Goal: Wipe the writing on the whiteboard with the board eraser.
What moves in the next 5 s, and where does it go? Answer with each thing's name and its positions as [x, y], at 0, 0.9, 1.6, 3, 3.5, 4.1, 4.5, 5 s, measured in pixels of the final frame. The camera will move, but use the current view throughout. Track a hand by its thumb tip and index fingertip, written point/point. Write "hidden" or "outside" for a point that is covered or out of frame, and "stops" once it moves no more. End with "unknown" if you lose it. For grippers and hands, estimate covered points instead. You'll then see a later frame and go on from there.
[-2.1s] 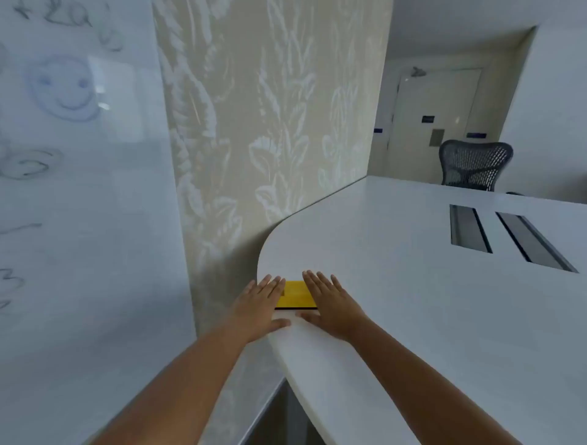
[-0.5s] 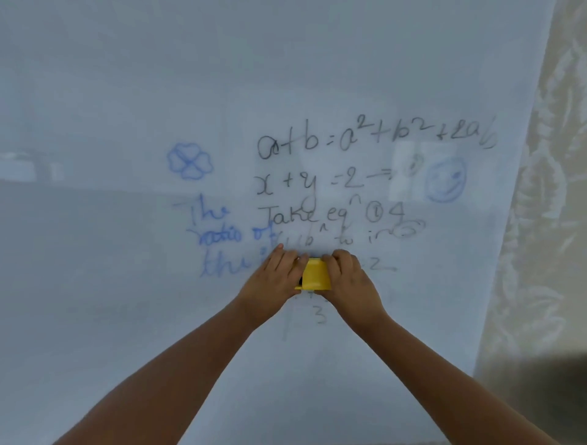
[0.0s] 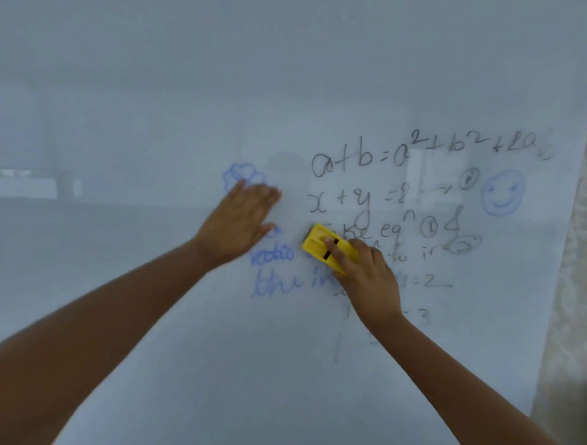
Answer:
yellow board eraser: [332, 250] [250, 265] [272, 180] [226, 221] [264, 229] [277, 248] [329, 262] [334, 253]
left hand: [274, 219]/[267, 195] [234, 137]/[240, 109] [217, 127]/[210, 87] [221, 133]/[223, 97] [247, 164]/[254, 128] [244, 159]/[253, 126] [243, 157]/[252, 125] [239, 153]/[251, 127]
right hand: [340, 279]/[334, 241] [239, 295]/[250, 251] [260, 196]/[280, 157] [217, 238]/[229, 197] [246, 245]/[271, 209] [261, 257]/[284, 226] [310, 270]/[336, 242] [314, 262]/[341, 232]

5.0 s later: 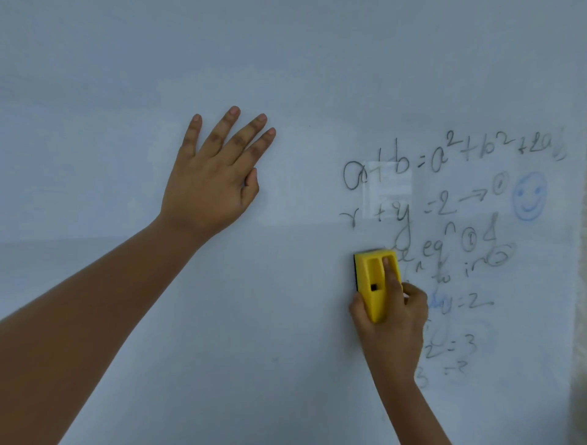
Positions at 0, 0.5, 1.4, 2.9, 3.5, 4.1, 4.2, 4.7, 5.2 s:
yellow board eraser: [380, 284] [359, 204] [390, 147] [382, 261] [410, 319] [419, 309] [388, 327] [394, 357] [397, 378]
left hand: [251, 163]/[265, 126] [248, 164]/[262, 126] [249, 168]/[260, 128] [252, 186]/[251, 143] [273, 224]/[257, 182] [306, 261]/[297, 219] [309, 263]/[304, 221] stops
right hand: [350, 297]/[385, 256] [336, 219]/[365, 176] [372, 164]/[399, 121] [362, 281]/[384, 234] [379, 336]/[407, 290] [389, 319]/[428, 283] [365, 344]/[388, 300] [369, 372]/[398, 329] [375, 390]/[403, 350]

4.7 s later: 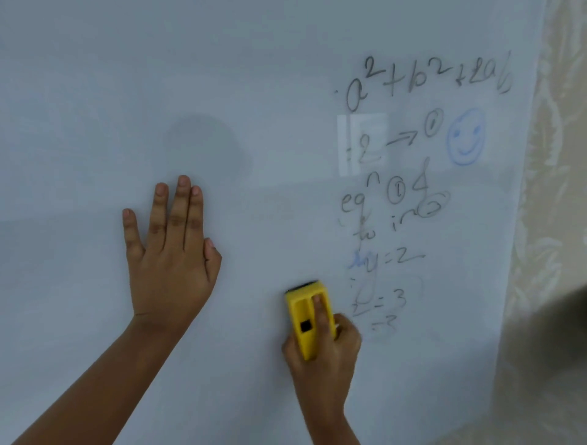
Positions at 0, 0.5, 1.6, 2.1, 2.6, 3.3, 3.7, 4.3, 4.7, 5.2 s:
yellow board eraser: [312, 321] [317, 341] [343, 319] [325, 334] [414, 263] [400, 201] [446, 185] [416, 186] [415, 173] [401, 178]
left hand: [201, 232]/[186, 183] [201, 233]/[187, 185] [203, 236]/[188, 189] [202, 237]/[188, 191] [202, 244]/[186, 197] [203, 247]/[185, 202] [205, 247]/[182, 205] [205, 248]/[185, 204] [206, 252]/[187, 207] [208, 253]/[186, 209]
right hand: [287, 338]/[315, 292] [295, 354]/[324, 312] [326, 341]/[337, 294] [316, 361]/[316, 318] [393, 271]/[412, 241] [380, 219]/[407, 181] [423, 196]/[459, 168] [396, 201]/[425, 164] [393, 192]/[424, 158] [379, 197]/[402, 162]

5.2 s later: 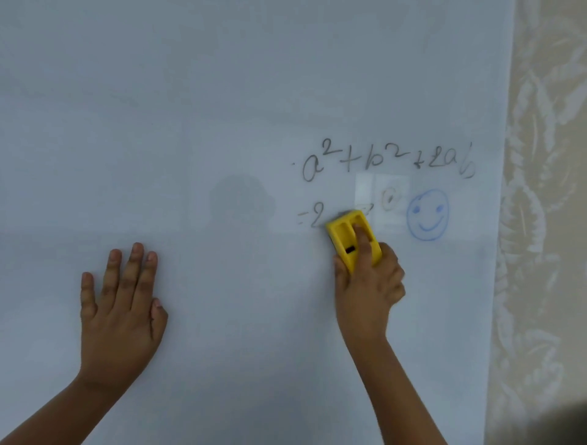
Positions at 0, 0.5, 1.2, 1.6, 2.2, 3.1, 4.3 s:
yellow board eraser: [355, 244] [398, 215] [402, 218] [438, 218] [467, 209] [444, 138] [326, 183]
left hand: [152, 291]/[143, 248] [236, 268]/[235, 226] [236, 271]/[235, 228] [235, 271]/[235, 230] [235, 273]/[236, 231] [235, 278]/[238, 233] [238, 283]/[237, 243]
right hand: [334, 260]/[357, 229] [380, 228]/[412, 197] [385, 230]/[412, 201] [417, 230]/[447, 203] [447, 218]/[480, 194] [425, 153]/[461, 125] [318, 210]/[328, 171]

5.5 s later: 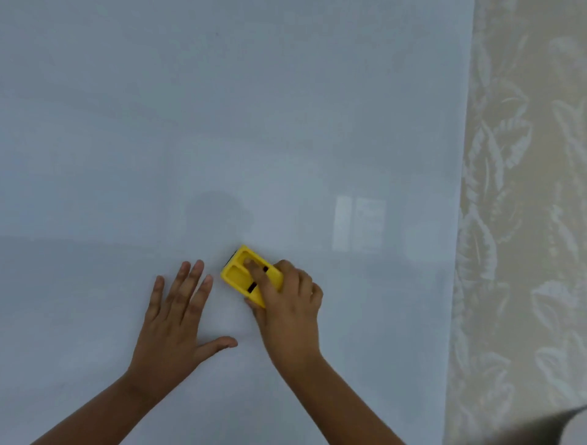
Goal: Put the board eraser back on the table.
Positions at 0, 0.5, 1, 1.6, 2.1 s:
yellow board eraser: [254, 277] [269, 327] [399, 362] outside outside
left hand: [238, 330]/[212, 268] [250, 329]/[253, 294] [384, 355]/[379, 330] outside outside
right hand: [247, 303]/[254, 262] [277, 341]/[261, 310] [404, 403]/[394, 353] outside outside

